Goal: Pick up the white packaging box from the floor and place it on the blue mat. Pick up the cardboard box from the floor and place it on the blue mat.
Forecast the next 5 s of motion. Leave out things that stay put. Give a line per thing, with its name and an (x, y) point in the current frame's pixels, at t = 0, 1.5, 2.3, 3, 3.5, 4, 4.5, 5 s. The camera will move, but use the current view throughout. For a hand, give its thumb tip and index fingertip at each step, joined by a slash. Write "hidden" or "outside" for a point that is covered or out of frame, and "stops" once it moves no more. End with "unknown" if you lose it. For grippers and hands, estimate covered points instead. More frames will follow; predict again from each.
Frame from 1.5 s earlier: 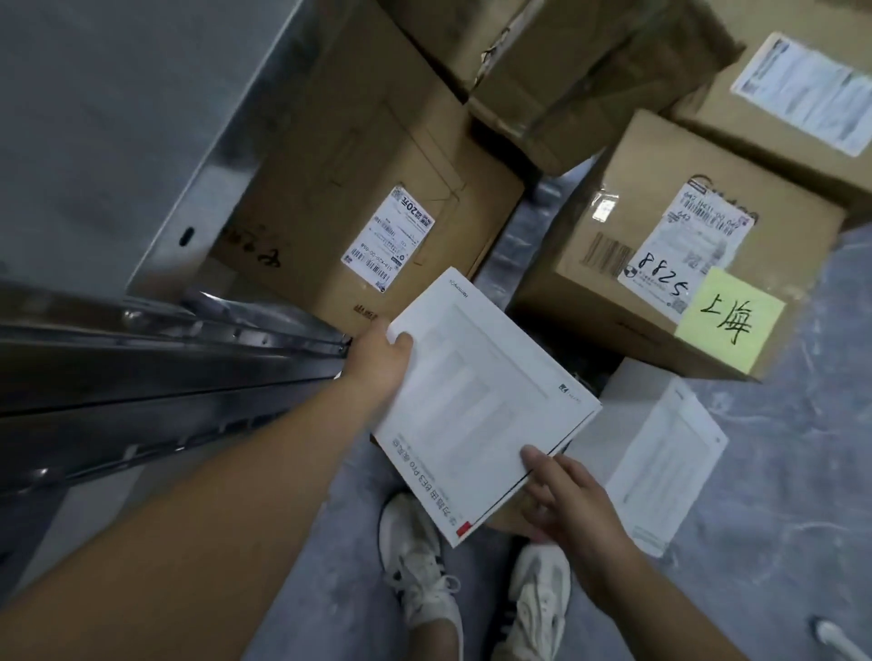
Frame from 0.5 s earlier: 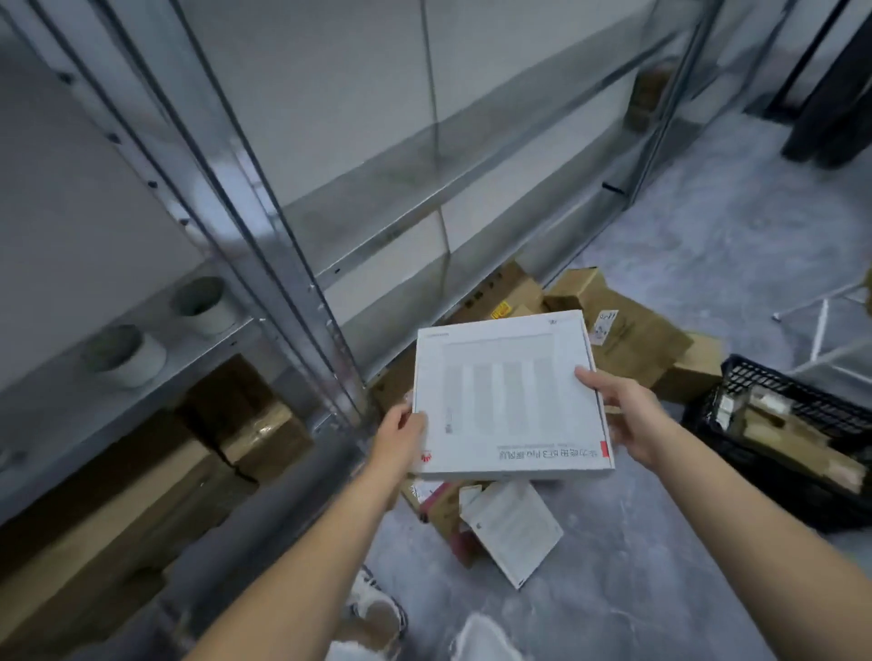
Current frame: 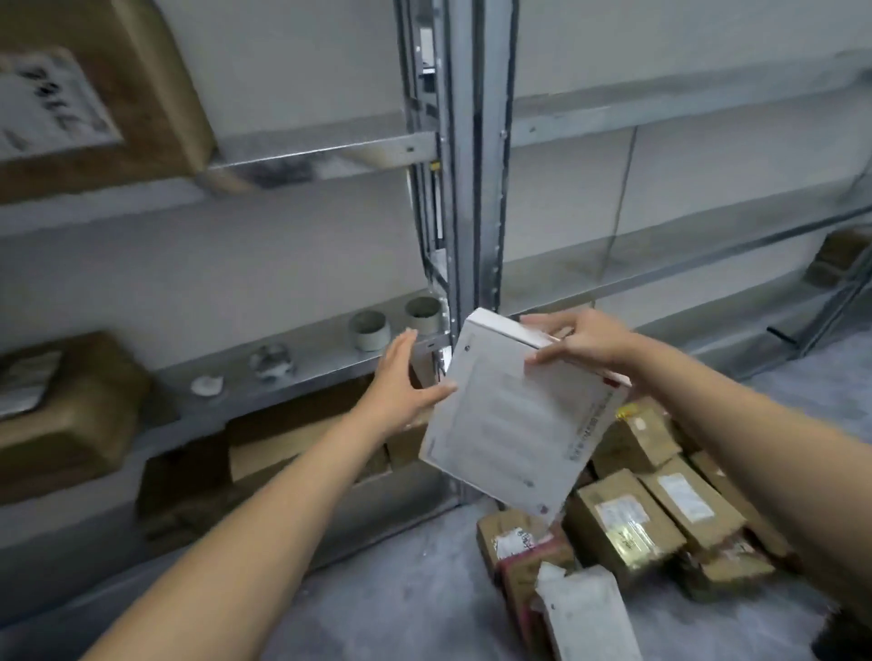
white Huawei router box: (525, 413) outside outside outside outside outside stops
left hand: (456, 385)/(415, 331) outside outside outside outside unknown
right hand: (529, 362)/(517, 324) outside outside outside outside outside unknown

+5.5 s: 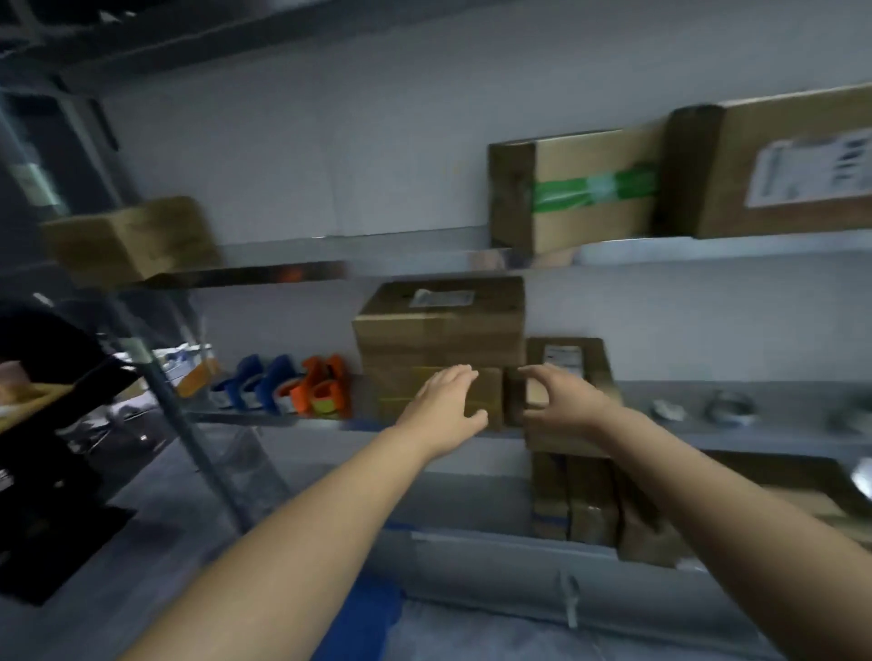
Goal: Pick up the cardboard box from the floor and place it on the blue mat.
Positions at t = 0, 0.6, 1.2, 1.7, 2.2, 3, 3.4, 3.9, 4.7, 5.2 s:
left hand: (487, 409)/(476, 367) outside outside outside outside outside outside outside outside outside
right hand: (518, 415)/(517, 367) outside outside outside outside outside unknown

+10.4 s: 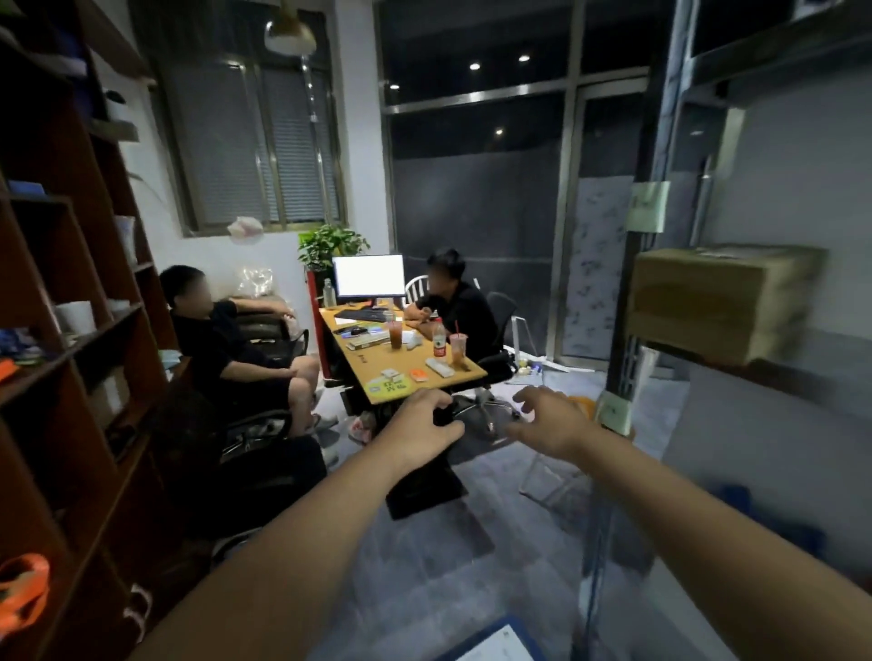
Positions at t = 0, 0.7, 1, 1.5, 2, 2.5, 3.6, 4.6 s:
left hand: (463, 420)/(453, 398) outside unknown
right hand: (500, 426)/(512, 405) outside unknown

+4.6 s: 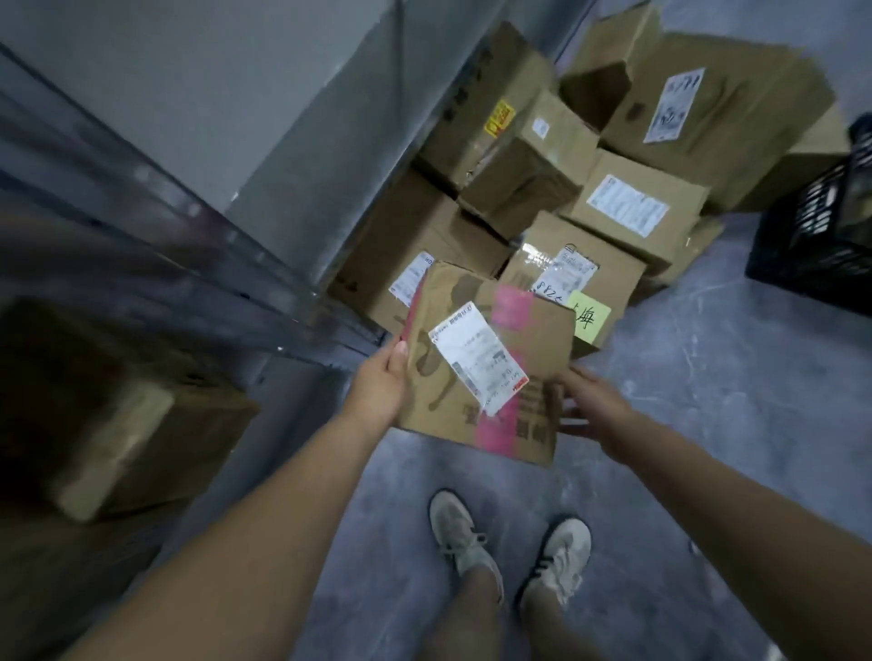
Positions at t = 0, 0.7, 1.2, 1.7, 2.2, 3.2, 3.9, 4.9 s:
cardboard box with pink tape: (484, 364) outside hidden hidden hidden outside outside hidden
left hand: (403, 344)/(410, 335) outside unknown
right hand: (547, 372)/(545, 369) outside unknown

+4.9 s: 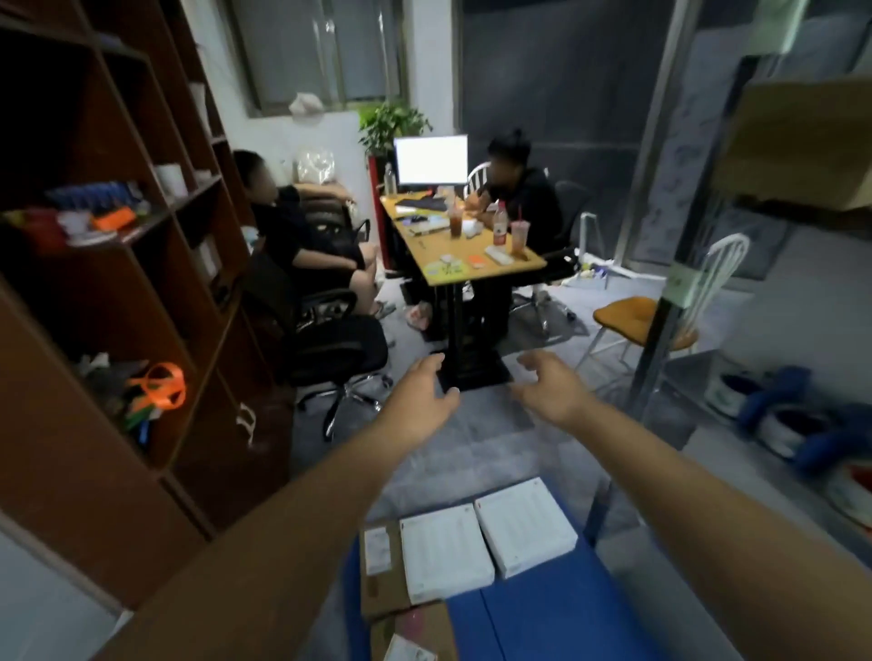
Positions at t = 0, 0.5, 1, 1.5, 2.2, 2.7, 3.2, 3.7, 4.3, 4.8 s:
left hand: (455, 389)/(440, 357) (606, 411)/(613, 340) unknown
right hand: (509, 384)/(521, 359) (725, 438)/(762, 396) unknown

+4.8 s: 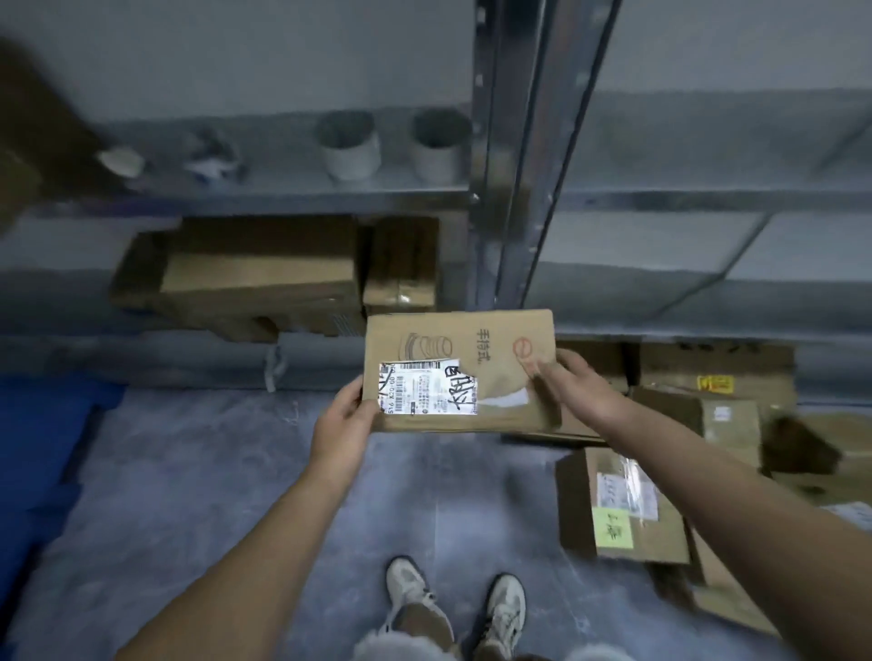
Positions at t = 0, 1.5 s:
flat cardboard box with scribbled label: (461, 371) outside
left hand: (377, 403)/(386, 376) outside
right hand: (536, 348)/(542, 348) outside

